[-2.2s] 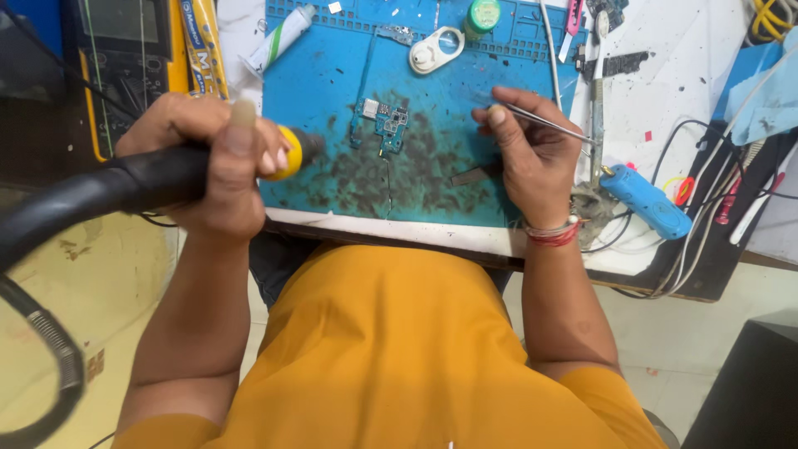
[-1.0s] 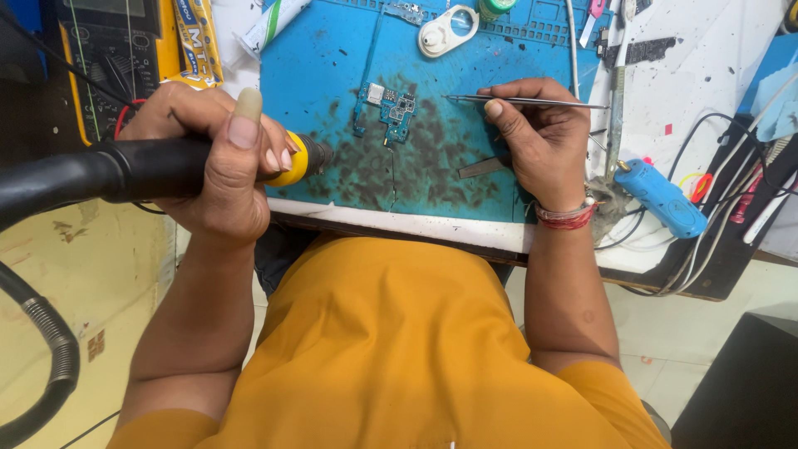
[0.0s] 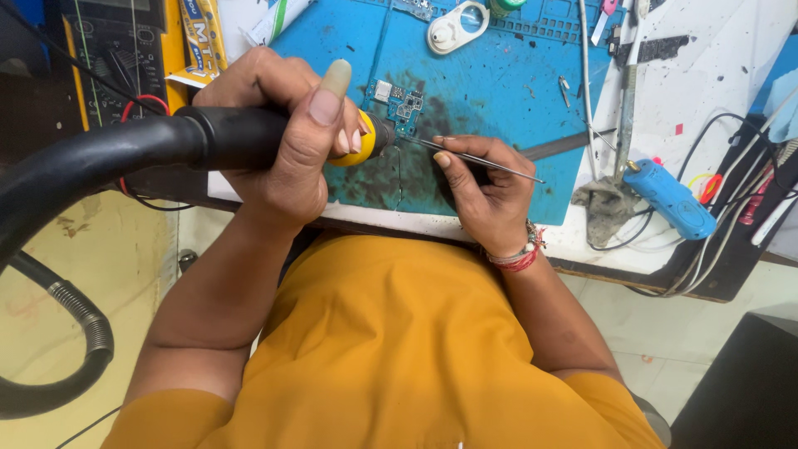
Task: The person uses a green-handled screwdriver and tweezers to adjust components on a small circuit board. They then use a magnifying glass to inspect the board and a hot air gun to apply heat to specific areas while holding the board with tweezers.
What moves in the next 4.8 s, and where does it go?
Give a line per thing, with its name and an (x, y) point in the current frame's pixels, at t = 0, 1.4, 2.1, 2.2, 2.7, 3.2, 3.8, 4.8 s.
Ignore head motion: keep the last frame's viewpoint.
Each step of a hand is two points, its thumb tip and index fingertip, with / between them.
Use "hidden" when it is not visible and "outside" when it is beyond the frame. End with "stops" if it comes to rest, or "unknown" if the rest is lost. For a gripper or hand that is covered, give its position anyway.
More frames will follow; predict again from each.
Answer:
left hand: (326, 84)/(311, 126) (326, 93)/(311, 134) (326, 94)/(311, 134) (327, 94)/(312, 133) (324, 94)/(310, 134) (328, 95)/(313, 135) (327, 97)/(314, 137) (323, 100)/(314, 136)

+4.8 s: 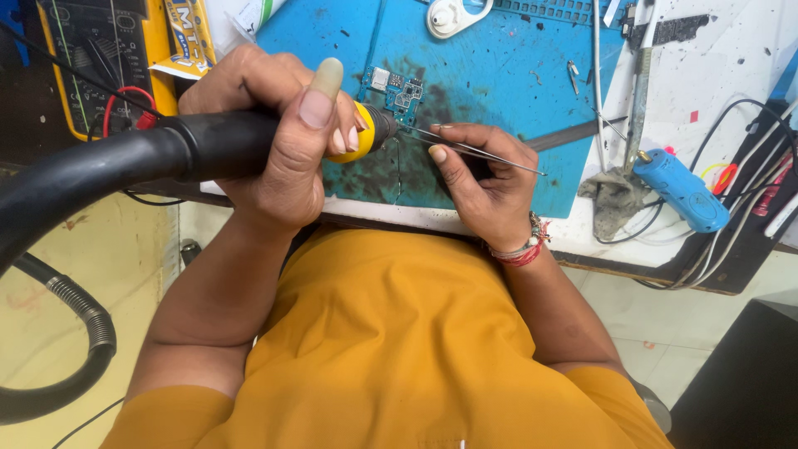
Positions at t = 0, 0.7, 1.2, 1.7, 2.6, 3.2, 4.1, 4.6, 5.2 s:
left hand: (316, 89)/(308, 127) (316, 87)/(304, 128) (315, 83)/(301, 126) (313, 80)/(303, 123) (305, 80)/(296, 121) stops

